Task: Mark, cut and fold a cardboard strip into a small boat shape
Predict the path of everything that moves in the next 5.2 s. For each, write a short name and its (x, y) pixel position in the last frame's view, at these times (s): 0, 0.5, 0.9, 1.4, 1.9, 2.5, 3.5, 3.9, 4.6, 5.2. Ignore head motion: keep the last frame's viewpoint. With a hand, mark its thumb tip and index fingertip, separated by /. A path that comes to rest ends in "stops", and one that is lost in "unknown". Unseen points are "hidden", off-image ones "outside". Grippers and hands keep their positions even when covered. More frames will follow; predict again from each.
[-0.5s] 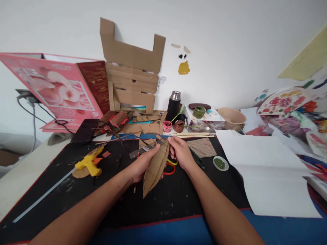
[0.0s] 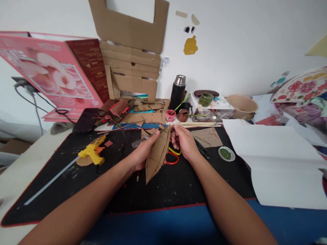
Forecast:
brown cardboard boat: (158, 154) (142, 132) (129, 119) (129, 120) (129, 120) (127, 119) (126, 119) stops
red and yellow handled scissors: (172, 156) (172, 156) (163, 149) (161, 149) (162, 148) (165, 148) (177, 141) (180, 138) (176, 138) (180, 137)
left hand: (161, 130)/(169, 145) (131, 114)/(147, 119) (112, 109)/(124, 108) (115, 108)/(122, 109) (117, 108)/(124, 110) (114, 109)/(120, 109) (114, 108)/(117, 107) (113, 109)/(114, 104) (116, 109)/(115, 106) (115, 111)/(115, 107)
right hand: (173, 123)/(171, 131) (171, 126)/(167, 131) (160, 146)/(160, 139) (164, 151)/(161, 143) (164, 149)/(163, 145) (158, 145)/(159, 143) (179, 120)/(162, 134) (189, 117)/(167, 132) (176, 121)/(163, 130) (180, 120)/(160, 126)

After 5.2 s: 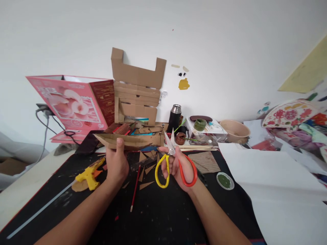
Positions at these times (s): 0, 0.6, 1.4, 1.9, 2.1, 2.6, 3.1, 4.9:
brown cardboard boat: (126, 142) (124, 149) (140, 170) (149, 179) (153, 181) (153, 180) (149, 179) (156, 177)
red and yellow handled scissors: (174, 162) (167, 170) (167, 171) (166, 172) (166, 172) (166, 173) (167, 172) hidden
left hand: (119, 136)/(118, 132) (140, 152)/(118, 140) (154, 170)/(138, 159) (153, 172)/(151, 173) (153, 173)/(153, 176) (154, 174)/(156, 178) (155, 173)/(152, 174) (152, 173)/(159, 173)
right hand: (174, 145)/(157, 150) (158, 157)/(155, 165) (154, 158)/(158, 169) (153, 160)/(158, 169) (154, 161)/(155, 169) (153, 161)/(157, 170) (152, 159)/(153, 168) unknown

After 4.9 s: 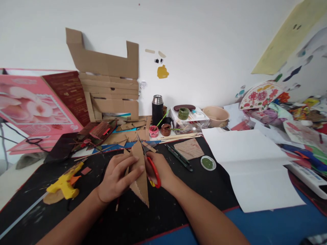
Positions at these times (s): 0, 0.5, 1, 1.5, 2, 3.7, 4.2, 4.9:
brown cardboard boat: (138, 173) (137, 172) (123, 165) (114, 161) (106, 164) hidden hidden (113, 146)
red and yellow handled scissors: hidden hidden (150, 165) (147, 166) (147, 167) (138, 174) (140, 176) (139, 182)
left hand: (134, 170)/(141, 168) (137, 169)/(140, 166) (137, 162)/(124, 153) (133, 160)/(114, 151) (126, 155)/(103, 150) unknown

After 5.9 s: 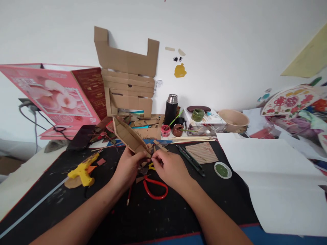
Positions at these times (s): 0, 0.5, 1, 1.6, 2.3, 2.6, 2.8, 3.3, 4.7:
brown cardboard boat: (130, 136) (128, 137) (130, 136) (129, 138) (118, 135) (121, 136) (125, 137) (132, 136) (135, 137)
left hand: (149, 152)/(144, 146) (147, 152)/(142, 146) (148, 153)/(144, 146) (148, 153)/(143, 148) (140, 147)/(135, 142) (142, 148)/(137, 143) (144, 150)/(139, 144) (150, 153)/(146, 147) (151, 158)/(149, 148)
right hand: (154, 160)/(152, 161) (155, 160)/(152, 161) (152, 161)/(150, 160) (154, 162)/(151, 161) (158, 154)/(158, 156) (160, 150)/(162, 158) (152, 159)/(152, 158) (150, 158)/(151, 161) (146, 158)/(152, 163)

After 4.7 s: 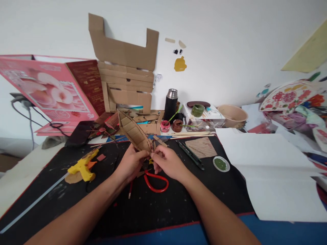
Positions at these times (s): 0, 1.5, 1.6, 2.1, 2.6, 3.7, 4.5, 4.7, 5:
brown cardboard boat: (135, 132) (162, 138) (162, 138) (162, 138) (163, 139) (157, 149) (143, 140) (137, 138) (137, 138)
left hand: (152, 153)/(149, 144) (157, 161)/(162, 144) (157, 161)/(161, 143) (159, 160)/(159, 143) (161, 158)/(159, 144) (151, 148)/(163, 149) (144, 141)/(149, 136) (141, 135)/(144, 128) (144, 137)/(144, 128)
right hand: (147, 153)/(153, 158) (158, 149)/(159, 151) (158, 149)/(160, 150) (158, 149)/(158, 150) (154, 154)/(153, 155) (148, 163)/(158, 168) (155, 142)/(153, 157) (163, 134)/(159, 151) (163, 135)/(159, 144)

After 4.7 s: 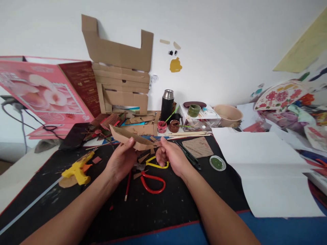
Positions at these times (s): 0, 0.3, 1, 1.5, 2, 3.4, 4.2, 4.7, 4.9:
brown cardboard boat: (133, 140) (133, 140) (130, 138) (127, 137) (110, 133) (110, 134) (109, 134) (110, 135) (110, 140)
red and yellow handled scissors: (151, 174) (151, 174) (151, 174) (151, 174) (151, 174) (141, 177) (166, 171) (154, 182) (151, 183)
left hand: (137, 136)/(140, 129) (139, 138)/(140, 129) (143, 142)/(144, 139) (144, 141)/(143, 139) (131, 133)/(126, 132) (132, 135)/(130, 137) (130, 134)/(128, 133) (133, 136)/(128, 131) (137, 140)/(129, 131)
right hand: (159, 135)/(156, 152) (159, 136)/(155, 145) (152, 144)/(153, 153) (153, 142)/(154, 152) (147, 154)/(147, 156) (157, 178)/(153, 171) (181, 160)/(168, 161) (170, 160)/(154, 162) (165, 165)/(152, 161)

